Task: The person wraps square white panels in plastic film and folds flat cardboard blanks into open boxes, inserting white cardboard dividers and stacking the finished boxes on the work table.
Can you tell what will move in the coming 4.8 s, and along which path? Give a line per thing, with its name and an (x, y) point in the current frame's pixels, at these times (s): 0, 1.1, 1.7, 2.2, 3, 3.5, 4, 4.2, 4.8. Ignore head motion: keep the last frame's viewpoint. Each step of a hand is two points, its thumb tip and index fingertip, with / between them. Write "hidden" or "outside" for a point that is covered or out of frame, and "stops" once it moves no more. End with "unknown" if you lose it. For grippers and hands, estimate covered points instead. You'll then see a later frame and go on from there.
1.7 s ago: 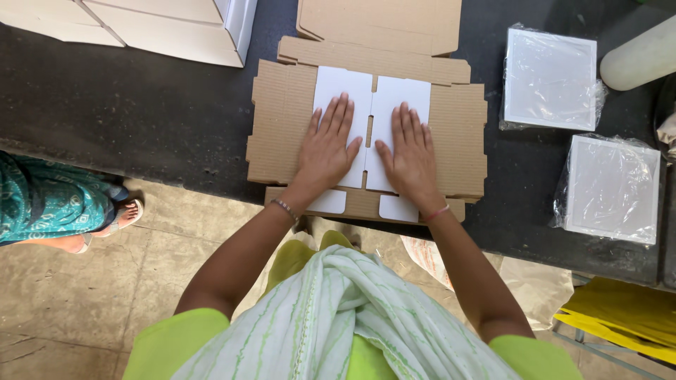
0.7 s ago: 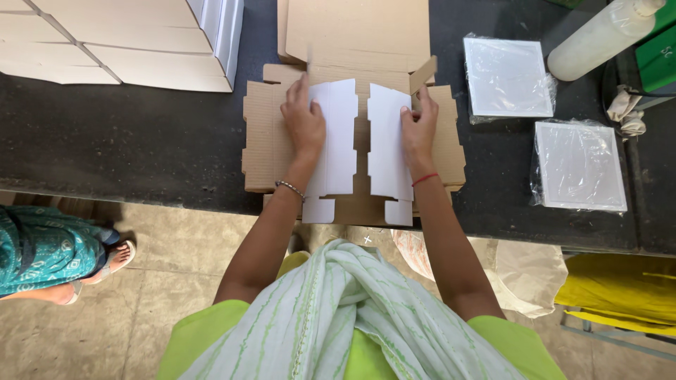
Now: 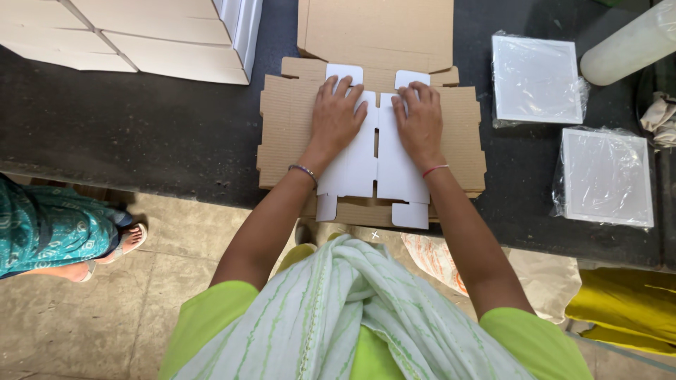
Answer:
white and brown folding cardboard box: (376, 142) (379, 137) (383, 146) (389, 144) (385, 131) (384, 130) (393, 131) (395, 131) (398, 124)
left hand: (366, 102)/(359, 85) (247, 149)/(268, 136) (345, 218)/(350, 193) (342, 209)/(338, 182) (308, 34)/(334, 49) (321, 67)/(327, 68) (353, 95)/(329, 74) (358, 100)/(330, 65) (338, 101)/(313, 62)
right hand: (395, 100)/(401, 92) (526, 157)/(489, 154) (385, 248)/(388, 232) (391, 211)/(378, 200) (389, 191)/(381, 186) (389, 192)/(374, 179) (373, 192)/(354, 183) (373, 193)/(382, 188) (356, 189)/(372, 171)

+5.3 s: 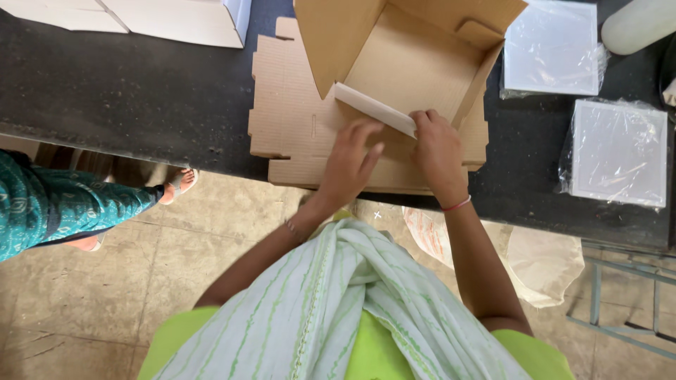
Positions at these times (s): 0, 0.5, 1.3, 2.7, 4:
white and brown folding cardboard box: (410, 69) (416, 72) (366, 77) (378, 81) (382, 85)
left hand: (381, 148)/(376, 126) (401, 114)/(378, 109) (365, 117)/(364, 106) (372, 134)/(368, 122) (392, 135)/(385, 134)
right hand: (419, 136)/(413, 120) (403, 117)/(415, 124) (459, 92)/(449, 73) (447, 122)/(429, 106) (408, 135)/(414, 126)

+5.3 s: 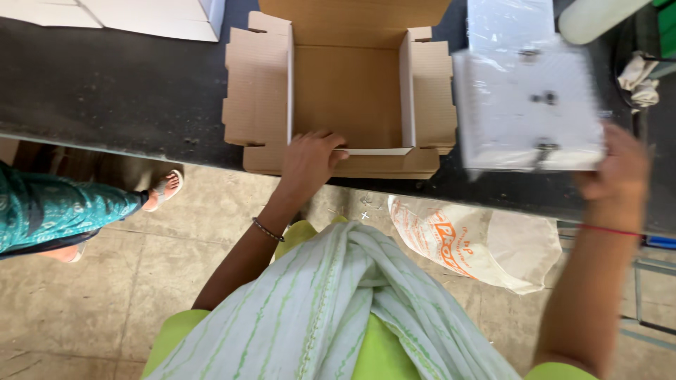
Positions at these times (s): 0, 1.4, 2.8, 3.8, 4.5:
white and brown folding cardboard box: (348, 93) (348, 76) (348, 81) outside outside
plastic-wrapped square white panel: (531, 106) (344, 93) hidden hidden hidden
left hand: (348, 152)/(342, 143) outside (300, 138)/(284, 79) unknown
right hand: (605, 131)/(590, 118) outside (407, 144)/(410, 96) outside outside

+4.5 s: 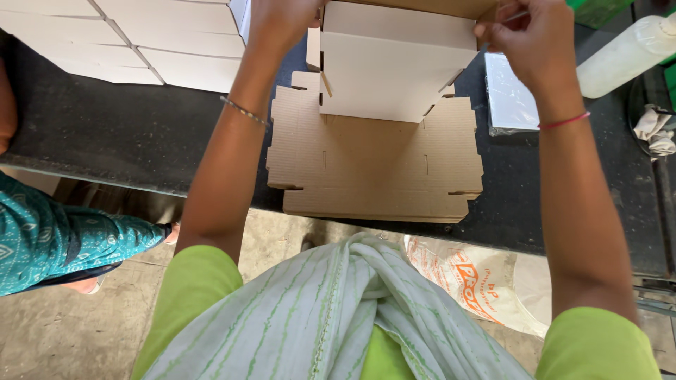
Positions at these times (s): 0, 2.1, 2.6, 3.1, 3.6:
white and brown folding cardboard box: (389, 65) hidden (395, 76) (388, 76) (370, 153)
right hand: (484, 28)/(495, 20) (338, 191)/(335, 192) (325, 119)/(340, 114) (355, 160)/(337, 156) (432, 173)/(407, 171)

